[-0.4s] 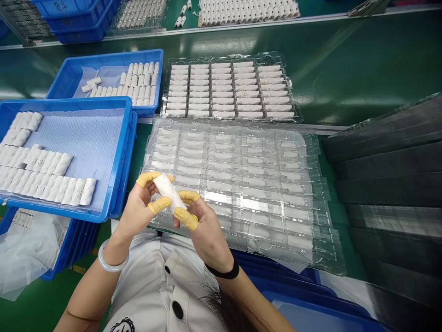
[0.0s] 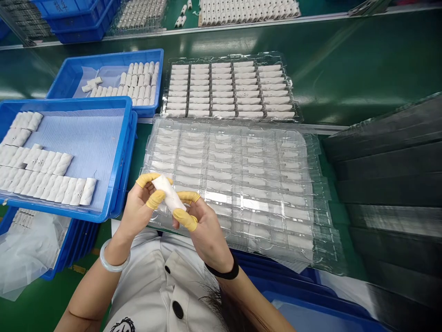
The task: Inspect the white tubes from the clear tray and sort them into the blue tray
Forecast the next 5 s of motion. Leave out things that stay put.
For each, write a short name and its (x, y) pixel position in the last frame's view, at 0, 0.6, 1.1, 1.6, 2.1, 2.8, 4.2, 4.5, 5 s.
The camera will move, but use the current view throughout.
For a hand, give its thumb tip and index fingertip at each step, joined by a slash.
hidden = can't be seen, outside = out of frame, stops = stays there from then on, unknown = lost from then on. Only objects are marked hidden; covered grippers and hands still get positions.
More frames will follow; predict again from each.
white tube: (169, 196) (168, 194) (170, 192) (169, 165) (166, 128) stops
white tube: (88, 192) (88, 192) (88, 192) (88, 192) (88, 192) (96, 183) (173, 200) stops
white tube: (78, 192) (78, 192) (78, 192) (78, 192) (78, 192) (85, 184) (158, 201) stops
left hand: (164, 189)/(161, 180) (159, 186)/(158, 180) (159, 188)/(158, 182) (147, 193)/(147, 175) (72, 191)/(73, 186) (101, 188)/(98, 177) (160, 207)/(155, 178) (155, 206)/(150, 179) (156, 207)/(152, 181)
right hand: (172, 209)/(174, 201) (172, 207)/(176, 196) (178, 201)/(176, 192) (174, 172)/(172, 161) (172, 131)/(167, 125) (192, 161)/(188, 157) (169, 203)/(167, 192) (171, 203)/(170, 191) (172, 202)/(170, 190)

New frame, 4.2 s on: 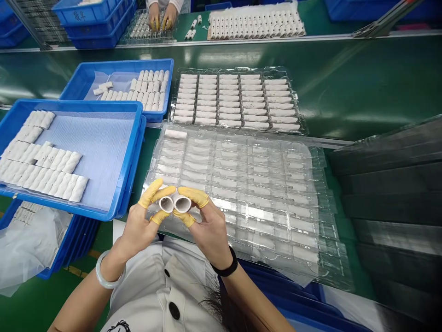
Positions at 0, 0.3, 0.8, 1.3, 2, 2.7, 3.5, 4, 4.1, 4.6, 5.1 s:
white tube: (182, 203) (182, 202) (183, 203) (185, 202) (189, 202) (191, 203) (189, 202) (193, 209) (190, 209) (184, 207) (186, 206)
white tube: (166, 203) (164, 203) (165, 203) (161, 200) (162, 204) (167, 198) (165, 199) (155, 197) (157, 197) (156, 198) (160, 200)
left hand: (168, 210)/(163, 180) (162, 208)/(159, 181) (163, 209)/(162, 183) (162, 211)/(154, 181) (161, 209)/(159, 188) (156, 195)/(165, 186) (154, 194)/(164, 187) (154, 180)/(169, 182) (155, 179)/(170, 184) (151, 179)/(170, 182) (154, 182)/(166, 181)
right hand: (176, 205)/(175, 195) (178, 206)/(178, 194) (179, 205)/(179, 193) (181, 205)/(182, 193) (185, 206)/(186, 193) (186, 190)/(180, 194) (184, 189)/(178, 194) (192, 190)/(179, 197) (195, 183)/(174, 193) (191, 182)/(170, 189) (186, 190)/(171, 188)

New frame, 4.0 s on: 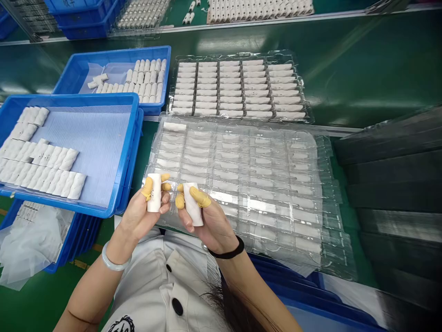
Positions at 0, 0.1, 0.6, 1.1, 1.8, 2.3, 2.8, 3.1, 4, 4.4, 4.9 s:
white tube: (193, 204) (190, 204) (184, 202) (186, 201) (187, 201) (180, 200) (189, 201) (186, 201) (190, 202) (186, 201) (184, 201)
right hand: (191, 185)/(179, 192) (194, 177)/(174, 188) (191, 176)/(169, 184) (186, 184)/(171, 183) (191, 180)/(174, 185) (189, 181)/(167, 181) (189, 184)/(177, 183) (195, 176)/(173, 181) (192, 184)/(181, 182) (192, 183)/(179, 178) (190, 185)/(180, 174)

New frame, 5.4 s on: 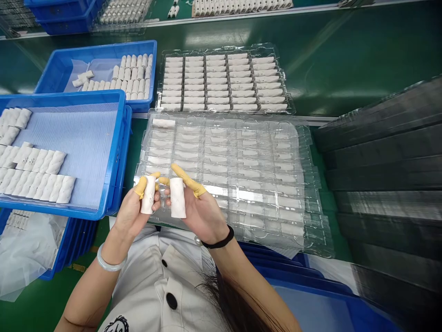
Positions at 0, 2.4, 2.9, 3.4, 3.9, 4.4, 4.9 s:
white tube: (178, 197) (162, 131) stops
white tube: (148, 195) (160, 138) stops
white tube: (66, 189) (66, 189) (74, 182) (143, 183) (172, 184) (167, 184) (168, 184)
white tube: (56, 188) (56, 188) (65, 182) (133, 184) (156, 184) (152, 186) (153, 187)
left hand: (145, 175)/(161, 177) (80, 187)/(72, 182) (80, 188)/(74, 174) (149, 200)/(137, 154) (155, 194)/(161, 175) (152, 192)/(157, 174) (152, 192)/(157, 175)
right hand: (183, 177)/(171, 166) (169, 144)/(160, 135) (163, 141)/(159, 136) (145, 194)/(141, 185) (166, 190)/(165, 180) (166, 190)/(162, 177) (165, 190)/(162, 176)

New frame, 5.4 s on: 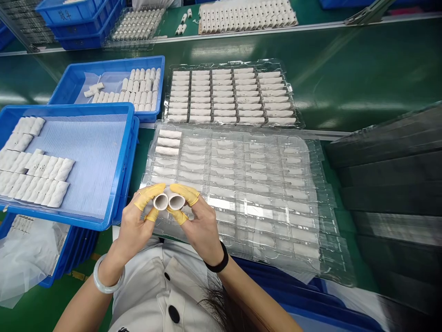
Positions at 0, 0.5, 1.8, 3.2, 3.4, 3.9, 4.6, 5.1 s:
white tube: (176, 201) (176, 201) (185, 201) (182, 215) (181, 215) (183, 213) (181, 210) (183, 214)
white tube: (161, 201) (160, 197) (161, 200) (150, 206) (150, 205) (155, 209) stops
left hand: (159, 204)/(164, 189) (162, 206)/(161, 188) (151, 196)/(159, 191) (146, 186)/(164, 199) (145, 186)/(164, 191) (150, 188)/(162, 185) (143, 185)/(163, 189) (149, 186)/(164, 188)
right hand: (170, 202)/(167, 190) (169, 204)/(167, 193) (183, 190)/(174, 194) (185, 190)/(163, 184) (182, 191)/(165, 183) (186, 189)/(169, 193) (191, 182)/(167, 187) (182, 194)/(175, 198)

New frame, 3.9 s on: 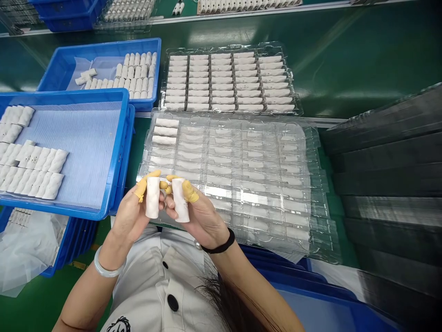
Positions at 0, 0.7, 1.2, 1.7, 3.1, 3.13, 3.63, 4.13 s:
white tube: (181, 200) (179, 198) (181, 201) (177, 197) (174, 198) (173, 198) (177, 192) (201, 184)
white tube: (153, 197) (149, 196) (151, 198) (149, 195) (146, 195) (145, 195) (152, 190) (158, 155)
left hand: (147, 177)/(160, 174) (140, 174)/(160, 177) (146, 175)/(162, 176) (140, 176)/(159, 174) (137, 174)/(157, 174) (137, 174)/(157, 174) (146, 172)/(164, 171) (164, 156)/(161, 145)
right hand: (184, 176)/(166, 181) (189, 169)/(165, 175) (180, 180)/(173, 185) (189, 172)/(167, 172) (183, 179)/(174, 170) (183, 179)/(174, 170) (183, 180)/(179, 171) (194, 178)/(190, 170)

